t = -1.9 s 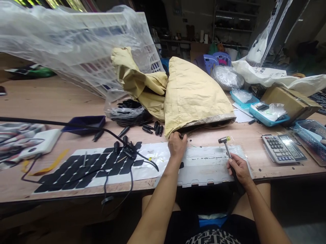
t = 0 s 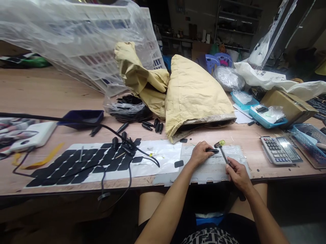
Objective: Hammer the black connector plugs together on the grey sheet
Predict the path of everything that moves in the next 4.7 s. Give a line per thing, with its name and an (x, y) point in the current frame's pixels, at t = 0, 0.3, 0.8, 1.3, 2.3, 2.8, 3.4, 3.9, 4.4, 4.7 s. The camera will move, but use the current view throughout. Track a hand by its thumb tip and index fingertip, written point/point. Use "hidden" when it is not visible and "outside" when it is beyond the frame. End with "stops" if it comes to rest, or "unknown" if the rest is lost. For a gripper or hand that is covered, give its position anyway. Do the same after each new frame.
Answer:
small hammer with yellow tip: (226, 159) (225, 159) (229, 155) (229, 156) (229, 154) (229, 155) (226, 158) (225, 160) (220, 162) (228, 155)
black connector plug: (213, 150) (213, 150) (221, 204) hidden hidden hidden hidden hidden hidden hidden
black connector plug: hidden hidden hidden hidden hidden (206, 146) (212, 151) stops
left hand: (212, 152)/(213, 150) (213, 153)/(213, 150) (223, 207)/(225, 203) (211, 208)/(212, 200) (201, 128)/(201, 125) (203, 149)/(204, 145) (210, 155)/(209, 151) stops
right hand: (225, 165)/(223, 158) (223, 164)/(221, 157) (229, 159)/(227, 155) (228, 160)/(226, 155) (228, 160)/(226, 154) (229, 159)/(226, 154) (226, 162)/(223, 156) (225, 167)/(222, 159) (219, 167)/(217, 160) (228, 160)/(225, 155)

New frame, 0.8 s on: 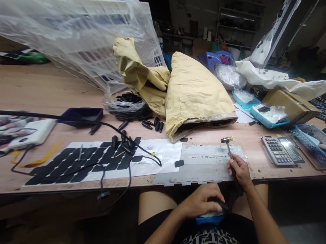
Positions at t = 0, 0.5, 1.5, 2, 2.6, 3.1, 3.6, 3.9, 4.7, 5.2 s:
small hammer with yellow tip: (231, 155) (230, 156) (230, 155) (231, 155) (228, 158) (227, 160) (221, 162) (229, 155) (230, 155) (227, 159)
black connector plug: hidden hidden hidden (207, 145) (213, 150) (214, 151) (213, 150) (214, 151) hidden hidden
left hand: (224, 208)/(226, 204) (211, 208)/(213, 199) (202, 127)/(202, 124) (204, 148)/(205, 145) (211, 154)/(210, 150) (212, 153)/(212, 150) (212, 153)/(211, 150) (211, 152)/(211, 150) (208, 204)/(209, 195) (255, 144)/(252, 136)
right hand: (230, 160)/(228, 155) (229, 161)/(227, 155) (230, 160)/(227, 154) (230, 159)/(227, 154) (227, 162)/(224, 156) (226, 167)/(224, 159) (221, 167)/(218, 160) (229, 160)/(226, 155) (229, 161)/(227, 155) (224, 161)/(222, 162)

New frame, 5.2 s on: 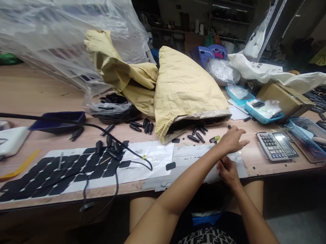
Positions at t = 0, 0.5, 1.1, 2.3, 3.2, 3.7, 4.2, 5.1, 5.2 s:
small hammer with yellow tip: (221, 159) (222, 159) (222, 159) (221, 159) (227, 155) (225, 155) (225, 155) (223, 161) (222, 161)
black connector plug: hidden hidden hidden (210, 149) (212, 157) hidden hidden hidden hidden
black connector plug: (230, 127) (225, 128) (208, 133) stops
black connector plug: (193, 139) (193, 139) (193, 139) (193, 139) (193, 139) (193, 139) (193, 139) (209, 150) (209, 150)
left hand: (249, 141)/(246, 133) (230, 136)/(231, 133) (237, 137)/(247, 133) (209, 151)/(210, 149) (211, 161)/(211, 158) (204, 202)/(208, 194) (204, 155)/(207, 155) (208, 153)/(208, 149) (208, 152)/(208, 149)
right hand: (218, 161)/(216, 162) (219, 161)/(215, 159) (218, 161)/(216, 163) (220, 164)/(218, 157) (227, 158)/(223, 153) (225, 159)/(222, 155) (224, 159)/(221, 155) (222, 165)/(219, 159) (222, 166)/(218, 159)

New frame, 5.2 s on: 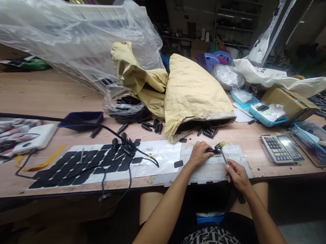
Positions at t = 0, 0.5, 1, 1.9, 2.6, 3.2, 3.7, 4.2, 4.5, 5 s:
small hammer with yellow tip: (227, 161) (225, 159) (231, 155) (229, 156) (230, 156) (227, 160) (225, 160) (231, 156) stops
black connector plug: (208, 135) (208, 135) (208, 135) (208, 135) (211, 140) (215, 153) (213, 152) (215, 150) (224, 191) hidden
left hand: (213, 153)/(213, 150) (213, 153)/(213, 149) (213, 151)/(213, 149) (218, 216)/(220, 208) (208, 142)/(208, 141) (214, 154)/(213, 151) (214, 154)/(213, 151) (214, 152)/(213, 151) (221, 193)/(221, 191) (210, 212)/(212, 204)
right hand: (227, 165)/(223, 159) (225, 164)/(221, 158) (230, 160)/(228, 156) (229, 160)/(227, 156) (230, 160)/(227, 156) (227, 164)/(223, 158) (225, 165)/(222, 158) (230, 160)/(227, 156) (233, 159)/(230, 155) (230, 159)/(227, 156)

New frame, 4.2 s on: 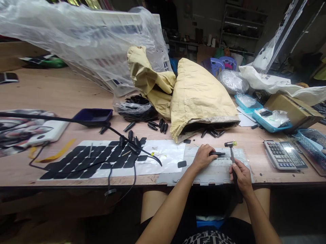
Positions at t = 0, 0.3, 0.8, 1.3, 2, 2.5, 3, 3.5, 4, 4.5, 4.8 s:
small hammer with yellow tip: (233, 160) (235, 159) (234, 160) (231, 160) (231, 161) (229, 163) (224, 163) (233, 157) stops
black connector plug: (219, 153) (228, 194) hidden hidden hidden hidden hidden hidden hidden hidden hidden
black connector plug: (204, 134) (204, 134) (204, 134) (204, 134) (215, 153) (215, 153) (213, 152) (217, 169) hidden hidden hidden
left hand: (216, 155)/(215, 154) (223, 197)/(223, 194) (210, 217)/(212, 208) (208, 135)/(206, 134) (214, 155)/(214, 151) (214, 154)/(213, 151) (214, 155)/(213, 151) (214, 173)/(214, 170) (210, 206)/(212, 198) (216, 172)/(218, 174) (201, 146)/(205, 142)
right hand: (233, 164)/(230, 160) (235, 163)/(232, 159) (233, 163)/(230, 160) (231, 165)/(228, 160) (230, 165)/(228, 160) (229, 167)/(226, 161) (223, 167)/(221, 162) (234, 161)/(230, 157) stops

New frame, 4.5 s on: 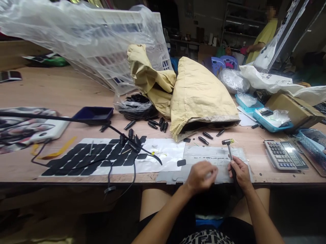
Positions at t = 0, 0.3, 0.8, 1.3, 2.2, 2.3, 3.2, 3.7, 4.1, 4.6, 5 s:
small hammer with yellow tip: (231, 157) (232, 158) (232, 158) (231, 161) (221, 165) (223, 162) (233, 155) (236, 153) (235, 153) (230, 160) (226, 163)
black connector plug: (221, 133) (221, 133) (221, 133) (221, 133) (221, 133) (221, 133) (221, 133) (222, 132) (220, 141) (213, 153) (212, 152)
black connector plug: (203, 141) (203, 143) (216, 156) (215, 154) (210, 152) (211, 152) hidden hidden hidden hidden hidden
left hand: (215, 171)/(217, 173) (200, 145)/(204, 141) (213, 156)/(214, 154) (211, 155)/(212, 153) (212, 155)/(212, 152) (212, 155)/(212, 153) (211, 217)/(215, 203) (223, 134)/(221, 132) (220, 144)/(219, 142) (213, 154)/(213, 152) (213, 154)/(213, 152)
right hand: (231, 161)/(228, 158) (232, 160)/(229, 157) (232, 161)/(229, 157) (229, 165)/(227, 160) (220, 168)/(217, 162) (222, 166)/(219, 160) (232, 157)/(230, 153) (234, 156)/(232, 153) (234, 156)/(232, 153) (229, 164)/(227, 158) (225, 167)/(223, 161)

